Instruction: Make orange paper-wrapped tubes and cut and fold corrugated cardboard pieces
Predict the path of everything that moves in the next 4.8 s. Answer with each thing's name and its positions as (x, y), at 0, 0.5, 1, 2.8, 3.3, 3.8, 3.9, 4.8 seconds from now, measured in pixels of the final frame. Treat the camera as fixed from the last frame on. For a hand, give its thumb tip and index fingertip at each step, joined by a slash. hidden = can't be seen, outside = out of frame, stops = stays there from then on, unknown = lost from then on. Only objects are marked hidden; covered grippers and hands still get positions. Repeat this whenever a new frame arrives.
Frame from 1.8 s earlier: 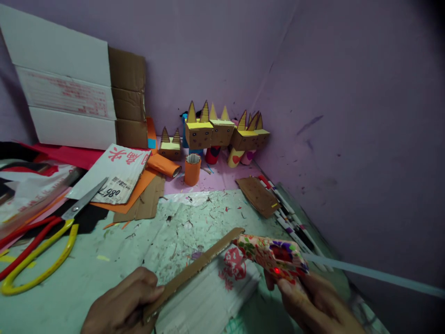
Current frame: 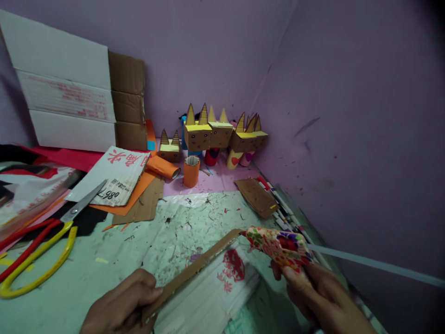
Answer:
brown and white corrugated cardboard piece: hidden hidden (204, 289) (192, 290) (188, 272) (186, 271) (186, 268) (185, 262)
floral patterned hot glue gun: (280, 248) (279, 249) (279, 229) (237, 213) stops
right hand: (280, 262)/(282, 282) (278, 265)/(282, 286) (281, 237)/(276, 250) (240, 302)/(233, 294) unknown

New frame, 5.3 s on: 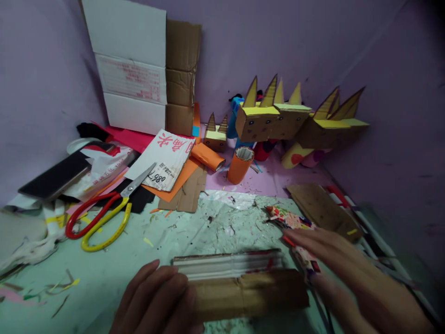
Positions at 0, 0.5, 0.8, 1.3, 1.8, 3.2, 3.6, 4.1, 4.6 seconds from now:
brown and white corrugated cardboard piece: (235, 288) (233, 320) outside (238, 333) outside outside outside outside outside
right hand: (304, 272)/(282, 238) (231, 262)/(247, 289) (249, 312)/(244, 302) (268, 256)/(233, 227) (265, 288)/(239, 259) (242, 300)/(244, 283) (250, 292)/(248, 279) (242, 293)/(248, 281) (236, 301)/(245, 281)

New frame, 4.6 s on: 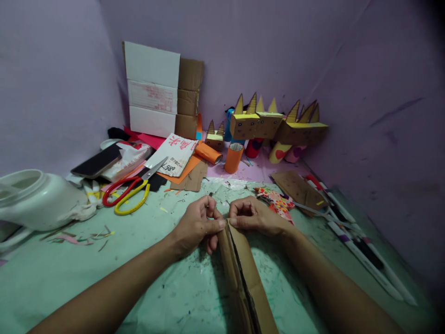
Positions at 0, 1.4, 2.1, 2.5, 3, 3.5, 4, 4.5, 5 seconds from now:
brown and white corrugated cardboard piece: (246, 282) (246, 286) (247, 287) (247, 287) (247, 288) (247, 290) (247, 291) (246, 292) (251, 300)
left hand: (231, 222)/(213, 211) (230, 224)/(220, 217) (232, 224)/(223, 220) (233, 224)/(220, 214) (233, 225)/(221, 218) (234, 227)/(226, 218) (236, 227)/(225, 216) stops
right hand: (227, 224)/(235, 225) (227, 225)/(234, 225) (226, 228)/(234, 225) (225, 229)/(234, 227) (225, 228)/(234, 227) (224, 230)/(232, 228) (223, 228)/(231, 228) (221, 226)/(228, 223) (244, 258)/(223, 237)

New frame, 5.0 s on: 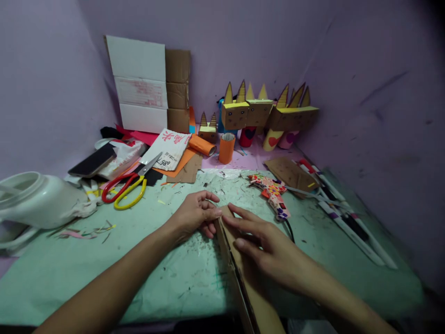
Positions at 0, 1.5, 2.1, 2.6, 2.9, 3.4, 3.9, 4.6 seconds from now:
brown and white corrugated cardboard piece: (243, 274) (240, 238) stops
left hand: (228, 212)/(218, 201) (233, 211)/(228, 191) (234, 214)/(231, 193) (242, 236)/(233, 201) (245, 247)/(229, 202) (247, 248)/(228, 203) (238, 257)/(226, 215) (241, 263)/(236, 250)
right hand: (236, 239)/(217, 221) (247, 212)/(240, 201) (247, 212)/(240, 199) (250, 211)/(242, 197) (251, 212)/(243, 197) (250, 212)/(242, 195) (249, 212)/(244, 196) (249, 218)/(248, 195)

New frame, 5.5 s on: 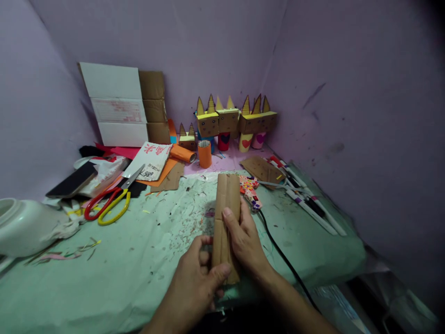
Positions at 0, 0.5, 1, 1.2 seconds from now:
brown and white corrugated cardboard piece: (226, 226) (228, 227) (237, 242) (235, 241)
left hand: (231, 264)/(220, 245) (238, 273)/(229, 264) (249, 293)/(239, 254) (247, 289)/(236, 255)
right hand: (226, 207)/(231, 191) (230, 212)/(239, 190) (240, 202)/(239, 190) (241, 192)/(240, 184)

